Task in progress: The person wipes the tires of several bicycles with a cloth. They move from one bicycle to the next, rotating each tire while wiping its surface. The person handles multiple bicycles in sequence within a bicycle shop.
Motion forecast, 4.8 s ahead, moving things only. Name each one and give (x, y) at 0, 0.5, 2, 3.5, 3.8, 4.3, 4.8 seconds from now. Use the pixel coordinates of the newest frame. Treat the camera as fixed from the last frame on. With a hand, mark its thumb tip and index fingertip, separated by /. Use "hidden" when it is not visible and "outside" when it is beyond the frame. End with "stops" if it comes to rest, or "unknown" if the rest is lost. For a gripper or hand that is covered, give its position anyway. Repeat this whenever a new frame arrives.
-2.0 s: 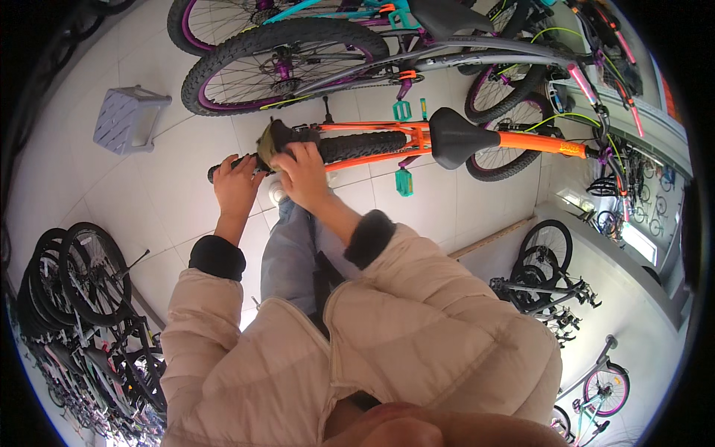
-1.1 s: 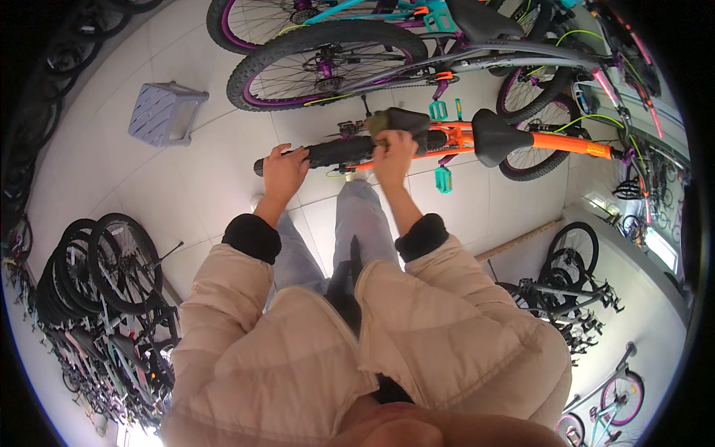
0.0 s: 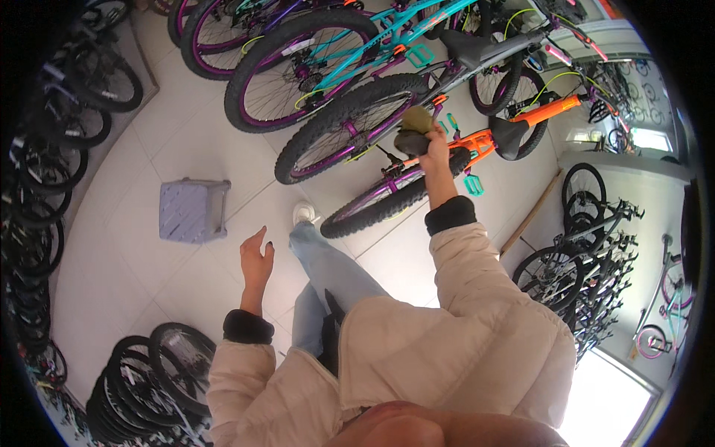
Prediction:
olive green and grey cloth: (414, 131) (416, 78) (299, 194) (391, 42) (365, 26) (337, 27) (304, 31)
left hand: (269, 245)/(265, 228) (307, 144)/(306, 124) (252, 185)/(270, 170) (261, 78)/(262, 48) (258, 91)/(265, 58) (257, 94)/(260, 65) (236, 107)/(238, 89)
right hand: (426, 132)/(433, 118) (420, 82)/(427, 77) (290, 210)/(293, 197) (399, 41)/(408, 41) (373, 28)/(373, 27) (351, 27)/(355, 24) (284, 50)/(283, 39)

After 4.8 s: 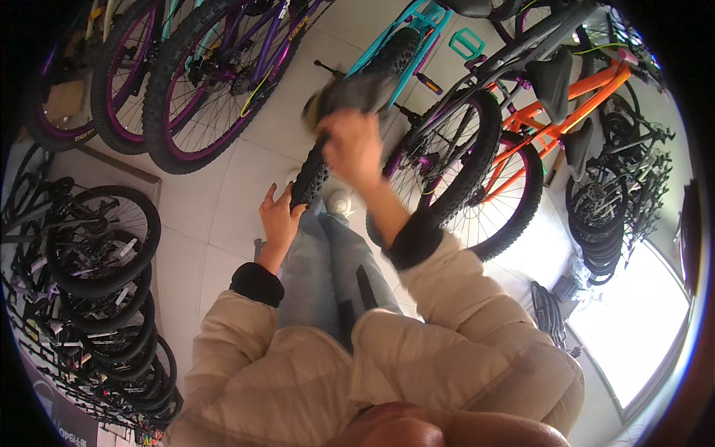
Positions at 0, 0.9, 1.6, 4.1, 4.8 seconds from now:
olive green and grey cloth: (344, 101) (337, 143) (331, 163) (290, 30) (173, 74)
left hand: (303, 207)/(289, 184) (329, 126)/(317, 96) (311, 144)/(321, 119) (162, 89)/(157, 72) (157, 91)/(161, 72)
right hand: (337, 144)/(326, 129) (326, 163)/(346, 143) (323, 171)/(332, 162) (293, 37)/(306, 27) (192, 79)/(187, 64)

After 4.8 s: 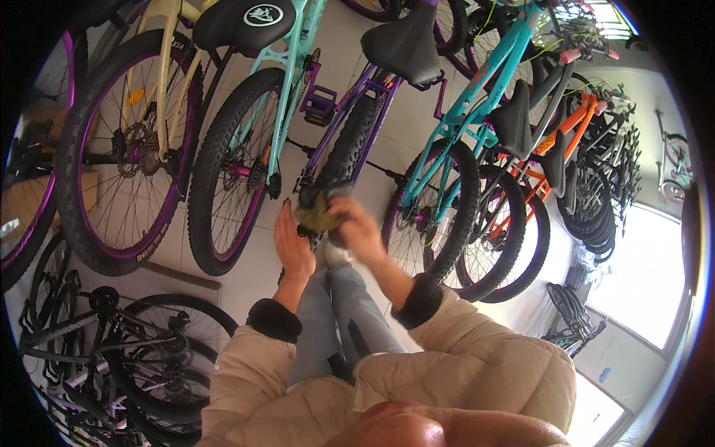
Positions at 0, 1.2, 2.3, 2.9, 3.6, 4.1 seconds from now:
olive green and grey cloth: (320, 212) (255, 170) (140, 32) (60, 238) (97, 84) (125, 273)
left hand: (307, 230)/(285, 203) (262, 271)/(216, 262) (114, 242)/(83, 231) (125, 240)/(100, 227) (141, 270)/(125, 266) (172, 286)/(159, 271)
right hand: (348, 220)/(337, 205) (278, 169)/(261, 147) (148, 24)/(148, 19) (69, 220)/(58, 214) (102, 73)/(99, 69) (139, 288)/(136, 283)

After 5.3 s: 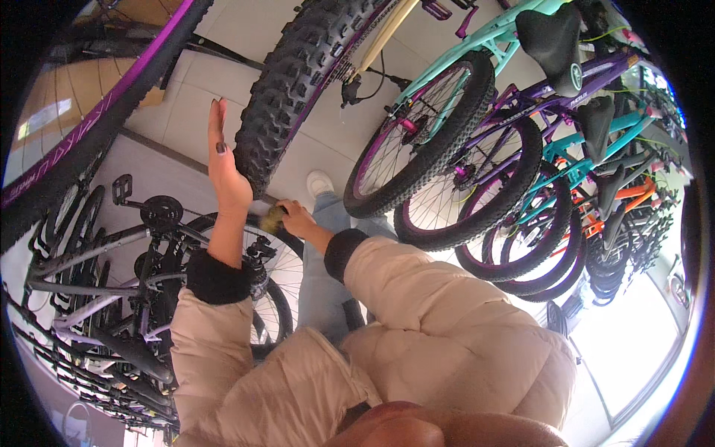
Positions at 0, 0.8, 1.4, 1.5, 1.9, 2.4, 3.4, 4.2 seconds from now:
olive green and grey cloth: (275, 218) (276, 191) (349, 63) (365, 42) outside (397, 31) (282, 43) hidden
left hand: (216, 141)/(216, 104) (226, 148)/(226, 110) (217, 138)/(209, 99) (233, 124)/(220, 84) (249, 109)/(229, 74) (259, 113)/(239, 77) (189, 127)/(155, 88) unknown
right hand: (283, 208)/(281, 196) (277, 165)/(273, 157) outside outside outside (412, 29)/(416, 23) (307, 30)/(297, 1) unknown

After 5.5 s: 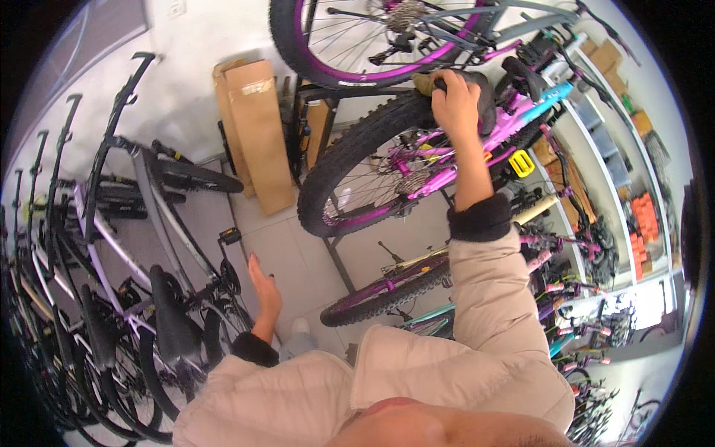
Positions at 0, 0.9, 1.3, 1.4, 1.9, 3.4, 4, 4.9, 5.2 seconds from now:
olive green and grey cloth: (452, 92) (349, 277) (360, 289) (334, 306) (235, 306) (187, 239) (186, 263) (231, 314) (213, 291)
left hand: (269, 279)/(253, 254) (247, 378)/(223, 370) (254, 403)/(221, 406) (256, 402)/(221, 405) (260, 403)/(225, 404) (252, 394)/(221, 400) (233, 360)/(219, 362) (234, 353)/(214, 357) (230, 352)/(204, 354)
right hand: (439, 85)/(435, 71) (359, 271)/(352, 262) (359, 300)/(351, 291) (340, 310)/(333, 302) (236, 306)/(232, 294) (187, 231)/(187, 225) (196, 276)/(185, 276) (228, 317)/(224, 312) (209, 278)/(201, 282)

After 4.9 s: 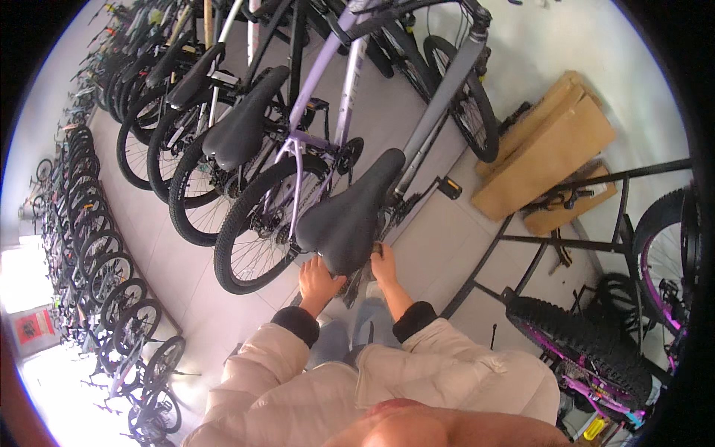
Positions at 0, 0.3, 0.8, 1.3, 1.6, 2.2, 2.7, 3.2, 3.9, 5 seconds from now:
olive green and grey cloth: (378, 248) (393, 220) (397, 260) (296, 314) (241, 323) (196, 324) (176, 342) (163, 375) (164, 382) (149, 337)
left hand: (342, 278)/(322, 258) (340, 274)/(318, 246) (291, 316)/(269, 295) (261, 388)/(246, 385) (262, 404)/(253, 404) (269, 424)/(265, 428) (257, 429)/(257, 433) (263, 436)/(265, 441) (263, 444)/outside (225, 429)/(225, 432)
right hand: (374, 249)/(375, 239) (405, 209)/(394, 202) (406, 258)/(400, 247) (302, 311)/(293, 309) (243, 320)/(240, 320) (194, 320)/(195, 318) (173, 338)/(174, 338) (157, 372)/(160, 374) (159, 379)/(161, 378) (146, 334)/(148, 334)

